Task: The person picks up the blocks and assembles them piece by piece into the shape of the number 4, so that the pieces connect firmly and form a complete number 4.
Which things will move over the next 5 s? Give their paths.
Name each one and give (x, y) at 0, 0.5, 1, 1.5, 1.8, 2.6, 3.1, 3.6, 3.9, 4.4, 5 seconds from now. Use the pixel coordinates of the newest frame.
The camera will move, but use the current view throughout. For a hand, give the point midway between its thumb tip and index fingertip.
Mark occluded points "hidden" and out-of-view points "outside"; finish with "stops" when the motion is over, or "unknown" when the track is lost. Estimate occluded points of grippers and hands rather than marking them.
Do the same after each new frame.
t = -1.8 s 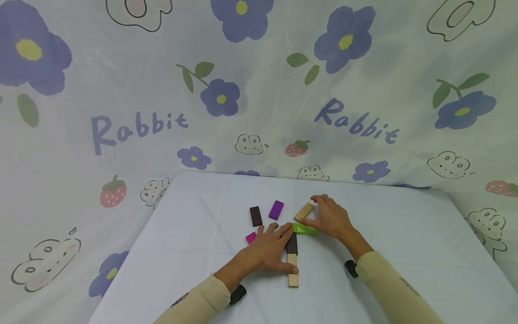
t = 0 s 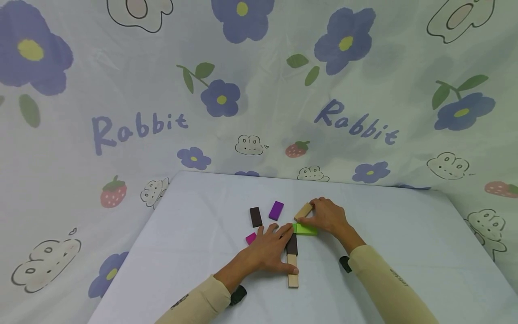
light wooden rectangular block: (303, 212) (303, 212) (302, 210) (299, 209) (297, 209) (293, 210) stops
right hand: (297, 214) (298, 214) (296, 212) (293, 210) (290, 210) (285, 213) stops

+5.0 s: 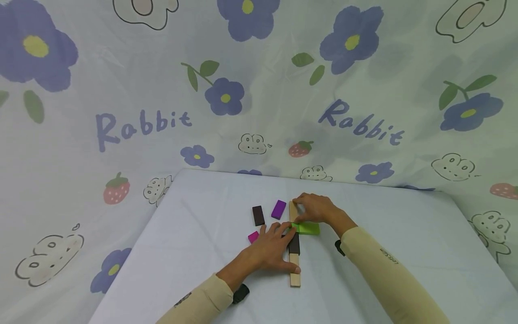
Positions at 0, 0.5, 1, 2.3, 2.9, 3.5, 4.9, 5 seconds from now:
right hand: (285, 213) (286, 213) (286, 213) (286, 210) (288, 220) (286, 229) unknown

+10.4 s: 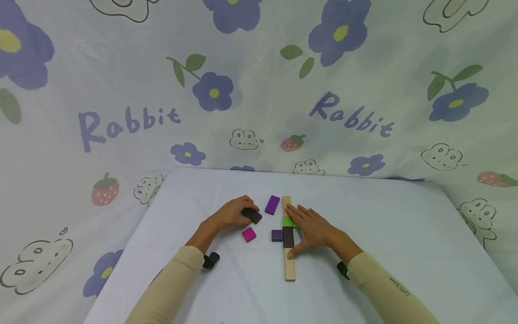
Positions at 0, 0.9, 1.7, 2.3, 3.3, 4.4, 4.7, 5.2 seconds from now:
dark brown rectangular block: (252, 215) (254, 214) (261, 217) (268, 219) (273, 221) stops
left hand: (245, 218) (248, 218) (256, 222) (262, 223) (267, 224) stops

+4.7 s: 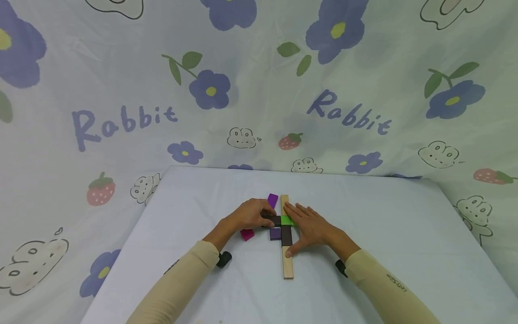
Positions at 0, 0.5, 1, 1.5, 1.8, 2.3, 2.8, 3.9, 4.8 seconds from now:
left hand: (266, 222) (266, 222) (265, 222) (268, 227) (268, 231) (269, 235) stops

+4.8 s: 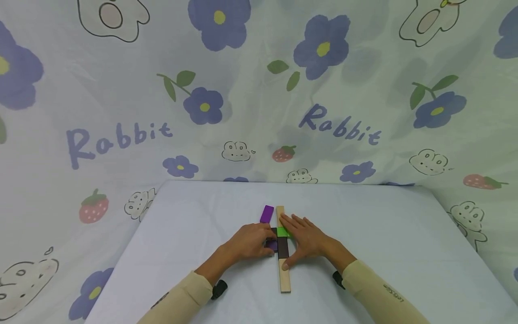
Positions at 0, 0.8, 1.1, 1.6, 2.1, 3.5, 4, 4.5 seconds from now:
small dark purple square block: (272, 245) (271, 245) (270, 242) (260, 236) (251, 233) stops
left hand: (266, 249) (266, 249) (265, 247) (255, 240) (246, 235) stops

